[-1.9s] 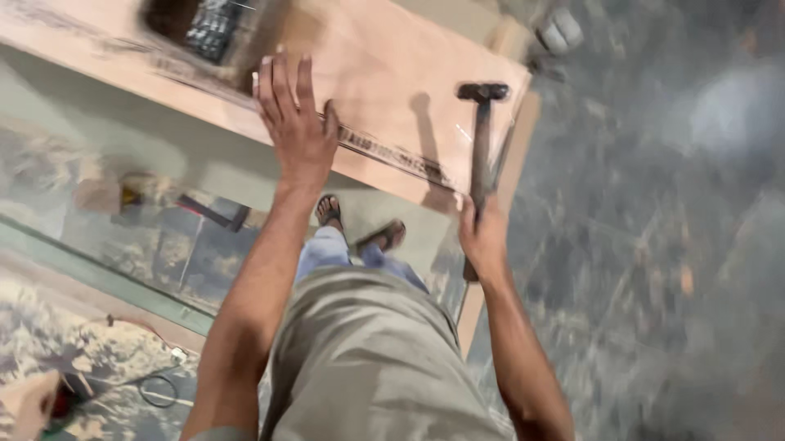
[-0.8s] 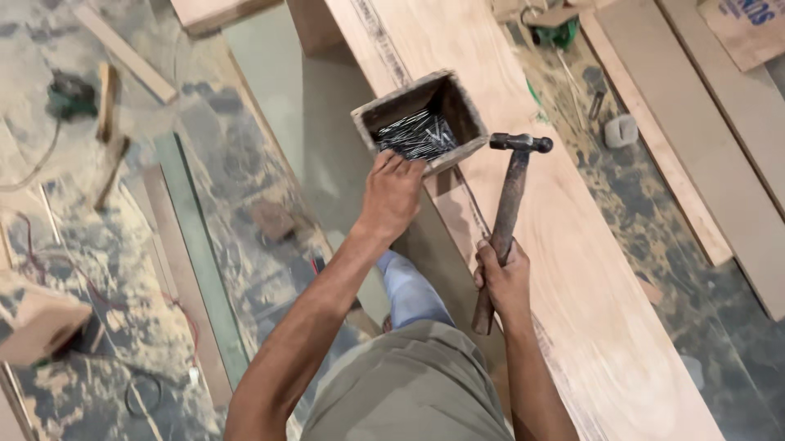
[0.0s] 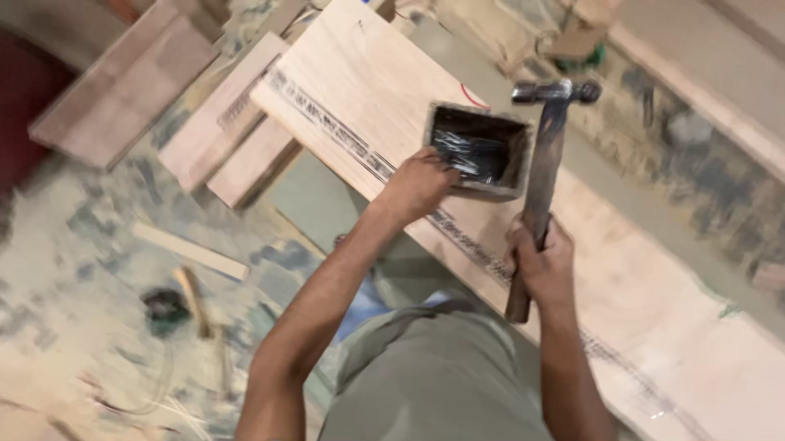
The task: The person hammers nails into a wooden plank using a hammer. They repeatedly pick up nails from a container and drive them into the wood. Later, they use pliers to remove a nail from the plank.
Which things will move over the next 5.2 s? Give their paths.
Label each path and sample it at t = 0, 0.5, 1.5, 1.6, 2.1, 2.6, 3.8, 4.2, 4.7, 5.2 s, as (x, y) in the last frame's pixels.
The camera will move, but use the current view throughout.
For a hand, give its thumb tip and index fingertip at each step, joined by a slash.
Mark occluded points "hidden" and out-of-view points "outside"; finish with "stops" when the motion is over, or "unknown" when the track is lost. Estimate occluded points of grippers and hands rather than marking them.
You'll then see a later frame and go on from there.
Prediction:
ball-peen hammer with wooden handle: (541, 178) (531, 130) (364, 41) (371, 63) (385, 84) (386, 106) (380, 71) (377, 69) (366, 36) (350, 2)
left hand: (442, 186)/(450, 183) (473, 176)/(473, 179) outside outside outside outside outside outside outside outside
right hand: (513, 218)/(512, 222) (471, 158)/(470, 164) (334, 64)/(350, 68) (342, 86)/(358, 93) (356, 86)/(360, 96) (359, 101)/(357, 106) (356, 81)/(359, 91) (355, 82)/(360, 89) (344, 55)/(360, 61) (330, 29)/(347, 35)

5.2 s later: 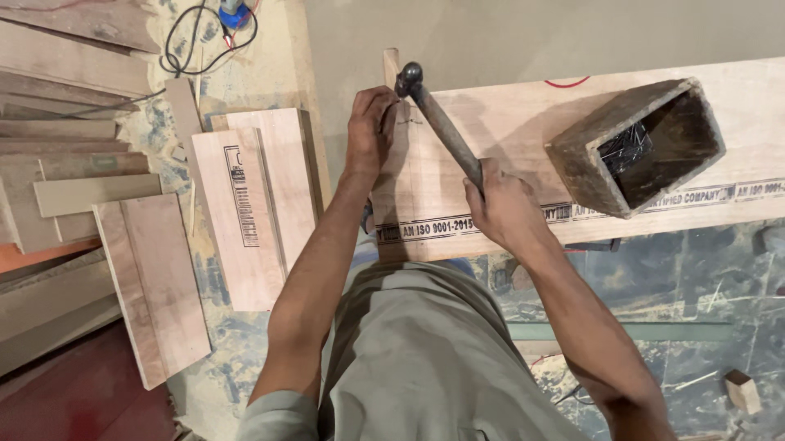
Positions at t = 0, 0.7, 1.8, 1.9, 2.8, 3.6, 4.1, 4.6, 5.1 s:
ball-peen hammer with wooden handle: (451, 138) (510, 149) (500, 147) (439, 158) (448, 145) (426, 162) (452, 128) (487, 138) (463, 144)
left hand: (393, 106)/(395, 97) (395, 111)/(393, 100) (391, 184)/(394, 159) (390, 187)/(395, 161) (404, 201)/(408, 170) (401, 201)/(408, 170) (404, 203)/(411, 175) (401, 198)/(407, 168) (393, 204)/(398, 170)
right hand: (465, 182)/(480, 171) (489, 203)/(502, 189) (468, 199)/(474, 203) (451, 199)/(463, 191) (466, 186)/(481, 174) (447, 196)/(460, 182) (468, 193)/(485, 178) (470, 196)/(483, 183) (460, 181)/(468, 177)

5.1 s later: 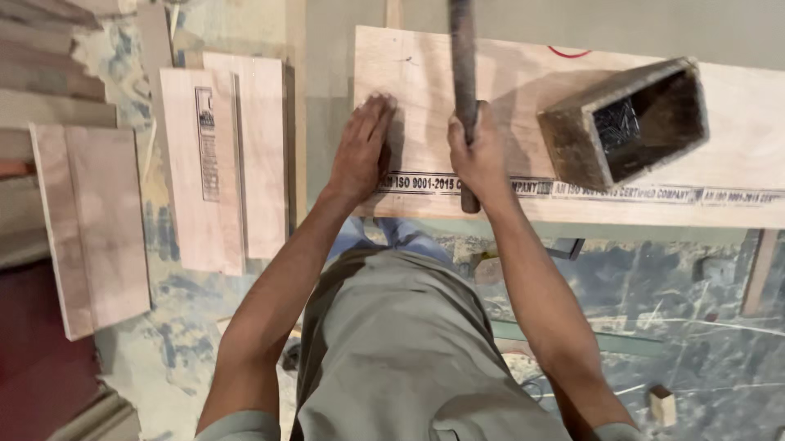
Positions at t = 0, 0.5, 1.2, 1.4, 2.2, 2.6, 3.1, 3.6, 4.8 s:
ball-peen hammer with wooden handle: (464, 80) (476, 75) (491, 92) (485, 76) (478, 84) (480, 69) (476, 77) (473, 104) (348, 217)
left hand: (377, 143)/(389, 103) (360, 59)/(374, 49) (392, 105)/(393, 62) (350, 84)/(346, 48) (614, 122)/(611, 118) (585, 122)/(590, 115) (660, 136)/(667, 135) (406, 118)/(404, 98) (309, 257)/(298, 247)
right hand: (454, 121)/(462, 119) (450, 116)/(447, 109) (460, 129)/(456, 123) (459, 118)/(455, 121) (454, 117)/(456, 123) (449, 110)/(456, 117) (452, 107)/(456, 111) (462, 112)/(458, 123) (352, 255)/(355, 249)

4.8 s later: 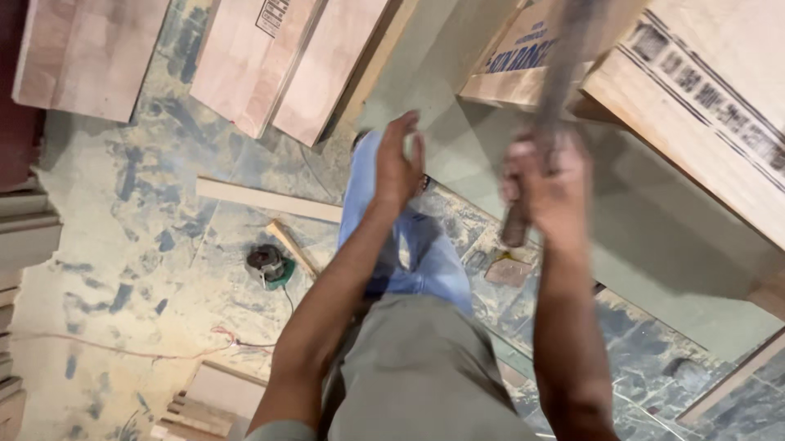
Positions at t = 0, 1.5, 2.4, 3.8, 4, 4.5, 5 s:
ball-peen hammer with wooden handle: (554, 92) (429, 58) (534, 262) outside (735, 238) (759, 235) outside
thin steel nail: hidden hidden (589, 111) (656, 120) (659, 122) (653, 121) (652, 119)
left hand: (416, 136)/(412, 113) (390, 29)/(390, 28) (600, 131)/(603, 113) (655, 124)/(671, 120) (653, 130)/(667, 126) (644, 126)/(661, 123) (647, 124)/(665, 120)
right hand: (519, 153)/(521, 148) (419, 77)/(420, 80) (516, 288)/(520, 285) (717, 330)/(754, 321) (693, 313)/(717, 311) (705, 325)/(729, 319) (746, 357)/(783, 354)

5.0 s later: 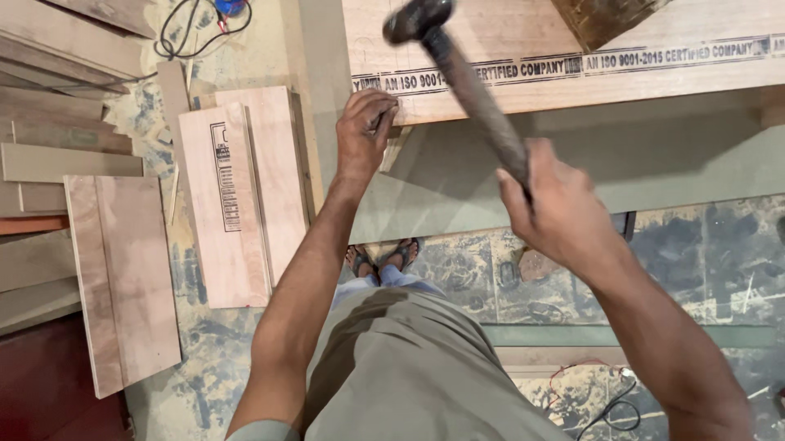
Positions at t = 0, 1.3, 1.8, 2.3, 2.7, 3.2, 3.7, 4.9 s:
ball-peen hammer with wooden handle: (478, 104) (465, 112) (513, 106) (562, 122) (641, 170) (441, 153) (452, 131) (445, 143)
left hand: (393, 107)/(394, 100) (358, 160)/(366, 126) (355, 160)/(366, 127) (356, 161)/(365, 128) (354, 160)/(364, 129) stops
right hand: (504, 175)/(527, 157) (492, 183)/(515, 173) (502, 182)/(525, 174) (488, 188)/(511, 172) (501, 192)/(511, 184) (466, 189)/(482, 172) (461, 192)/(475, 177) (451, 207)/(465, 192)

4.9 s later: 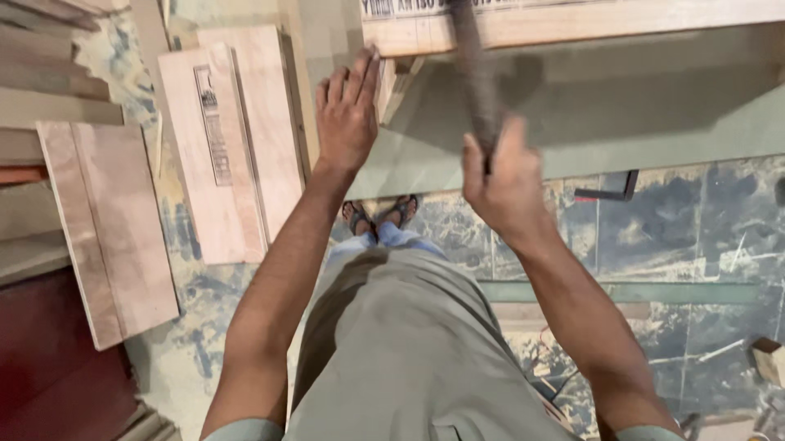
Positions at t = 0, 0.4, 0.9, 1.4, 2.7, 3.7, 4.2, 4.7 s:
ball-peen hammer with wooden handle: (476, 67) (477, 62) (499, 65) (473, 53) outside outside outside outside
left hand: (363, 89)/(372, 52) (363, 90)/(375, 53) (364, 92)/(378, 57) (379, 71)/(379, 42) outside outside stops
right hand: (477, 144)/(494, 126) (481, 142)/(495, 129) (490, 146)/(508, 133) (472, 97)/(484, 88) outside outside outside outside

